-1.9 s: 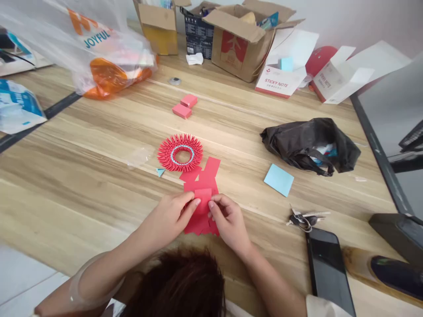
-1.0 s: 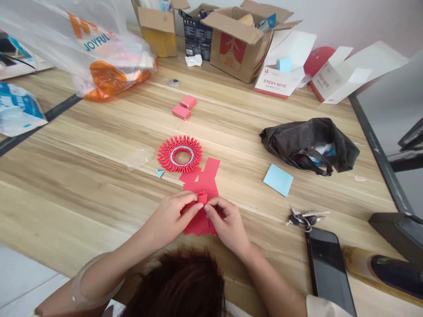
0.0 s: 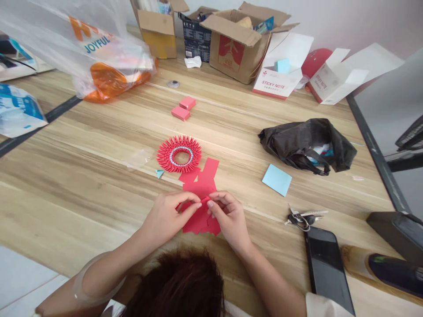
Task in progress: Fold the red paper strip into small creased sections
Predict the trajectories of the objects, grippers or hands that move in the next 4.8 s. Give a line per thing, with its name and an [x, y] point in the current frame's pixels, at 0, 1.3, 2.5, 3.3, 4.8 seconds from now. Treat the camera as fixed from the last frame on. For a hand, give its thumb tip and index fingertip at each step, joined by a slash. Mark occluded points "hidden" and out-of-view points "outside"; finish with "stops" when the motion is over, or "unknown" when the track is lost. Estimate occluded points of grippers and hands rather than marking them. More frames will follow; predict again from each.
right hand: [209, 202]/[210, 199] [209, 202]/[204, 206] [208, 204]/[205, 204] [208, 203]/[202, 202] [213, 200]/[207, 198]

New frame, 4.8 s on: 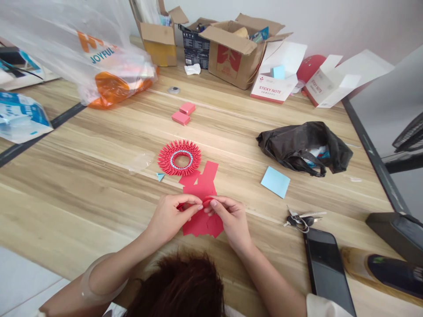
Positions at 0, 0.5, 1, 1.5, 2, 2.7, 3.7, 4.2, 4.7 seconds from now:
left hand: [201, 207]/[203, 207] [202, 204]/[204, 203] [202, 206]/[204, 203] [202, 205]/[206, 203] [202, 205]/[205, 205] [204, 208]/[206, 204] [203, 200]/[202, 194] [203, 199]/[201, 191] [201, 198]/[201, 189]
right hand: [212, 202]/[207, 200] [210, 203]/[207, 201] [211, 202]/[207, 204] [212, 201]/[207, 205] [210, 204]/[207, 206] [212, 207]/[208, 209] [204, 212]/[202, 210] [201, 214]/[201, 211] [198, 219]/[202, 217]

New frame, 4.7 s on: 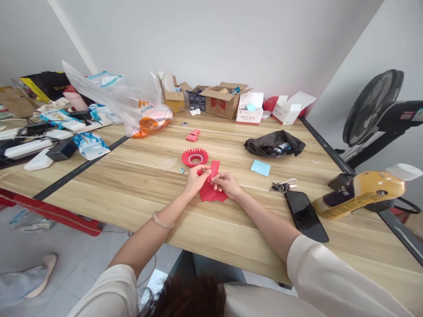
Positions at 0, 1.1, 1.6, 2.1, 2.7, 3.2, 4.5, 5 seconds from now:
red paper strip: [211, 177] [214, 176] [213, 187] stops
left hand: [211, 171]/[211, 169] [213, 174]/[214, 177] [215, 184]/[213, 186] [212, 184]/[212, 186] [213, 187]/[215, 186] [211, 186]/[213, 186] [212, 186]/[211, 186] [215, 188]/[214, 188]
right hand: [211, 180]/[213, 183] [216, 172]/[215, 176] [215, 187]/[215, 184] stops

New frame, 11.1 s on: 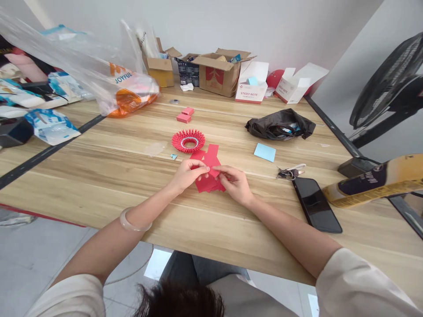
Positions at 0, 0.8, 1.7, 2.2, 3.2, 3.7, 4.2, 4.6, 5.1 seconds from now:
left hand: [211, 169]/[208, 176] [214, 176]/[212, 181] stops
right hand: [220, 175]/[213, 171] [217, 173]/[216, 176] [216, 173]/[216, 177] [216, 174]/[218, 175] stops

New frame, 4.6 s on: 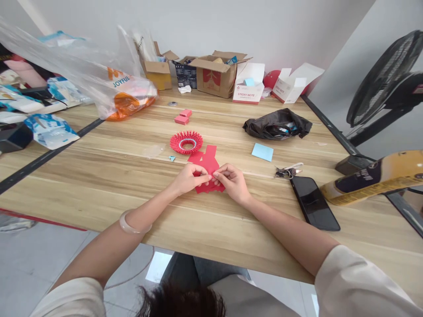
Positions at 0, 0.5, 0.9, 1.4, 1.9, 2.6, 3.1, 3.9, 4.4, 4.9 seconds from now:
left hand: [213, 177]/[207, 185] [212, 176]/[207, 184] [212, 177]/[208, 186] [212, 177]/[207, 186] [211, 174]/[207, 183] [212, 175]/[208, 184] [212, 175]/[206, 184] [212, 175]/[206, 183] [213, 172]/[210, 179] [212, 171]/[212, 176]

